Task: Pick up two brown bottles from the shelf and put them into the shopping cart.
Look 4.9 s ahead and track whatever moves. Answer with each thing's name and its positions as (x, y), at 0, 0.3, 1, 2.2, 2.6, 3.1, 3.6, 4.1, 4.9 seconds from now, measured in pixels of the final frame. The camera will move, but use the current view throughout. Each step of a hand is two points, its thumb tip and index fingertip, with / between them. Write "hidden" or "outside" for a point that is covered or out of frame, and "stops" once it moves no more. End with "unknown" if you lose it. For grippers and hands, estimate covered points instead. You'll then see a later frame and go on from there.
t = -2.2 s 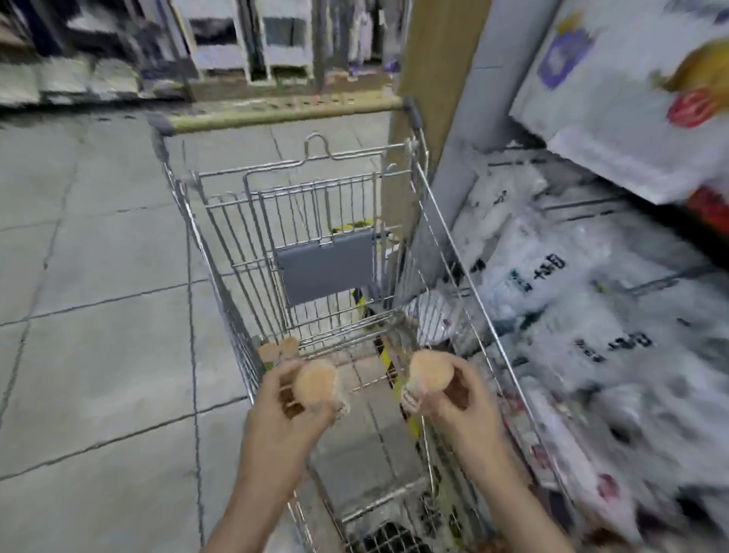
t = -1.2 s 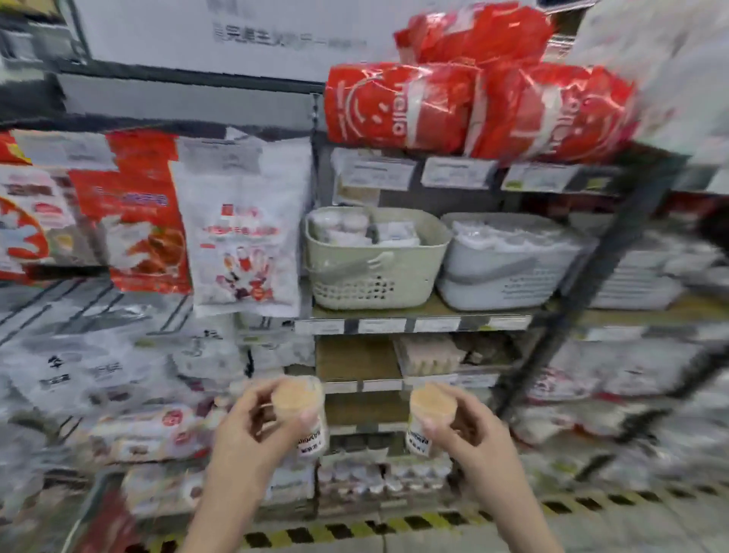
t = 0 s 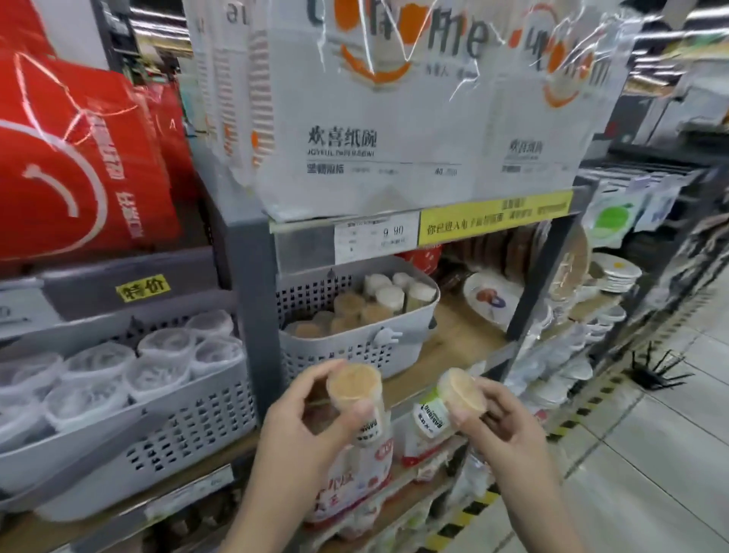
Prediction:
brown toothpick bottle: (359, 400) (351, 289) (298, 298) (304, 307) (308, 310) (315, 319) (310, 316) (293, 316) (291, 315)
brown toothpick bottle: (449, 404) (405, 292) (340, 287) (334, 301) (333, 303) stops
left hand: (375, 406)/(356, 364) (370, 300)/(341, 273) (311, 304)/(285, 281) (299, 300)/(292, 281) (299, 308)/(297, 287) (309, 312)/(300, 293) (304, 317)/(298, 297) (325, 315)/(288, 294) (335, 315)/(282, 301)
right hand: (444, 407)/(454, 384) (400, 305)/(407, 273) (333, 305)/(316, 294) (321, 306)/(307, 298) (320, 306)/(302, 296) (320, 293)/(310, 288) (288, 298)/(288, 295) (291, 306)/(290, 302) (288, 289)/(274, 293)

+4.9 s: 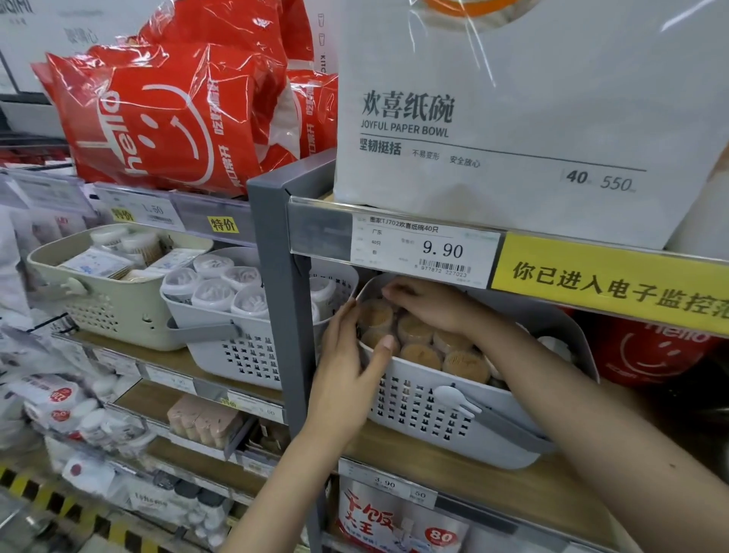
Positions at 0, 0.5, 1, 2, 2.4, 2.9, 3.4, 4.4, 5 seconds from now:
left hand: (390, 333)/(362, 294) (335, 426)/(348, 377) outside outside outside outside outside outside outside
right hand: (383, 288)/(376, 288) (399, 420)/(389, 392) outside outside outside outside outside outside outside

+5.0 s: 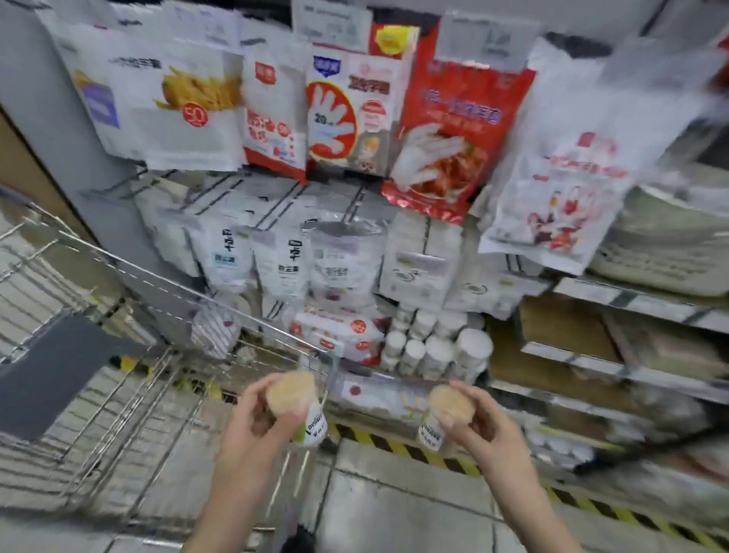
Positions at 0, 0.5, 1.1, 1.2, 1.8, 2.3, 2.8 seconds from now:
brown toothpick bottle: (297, 407) outside outside outside outside outside outside
brown toothpick bottle: (444, 415) outside outside outside outside outside outside
left hand: (317, 421)/(297, 380) outside outside outside outside outside outside
right hand: (437, 419)/(442, 390) outside outside outside outside outside outside

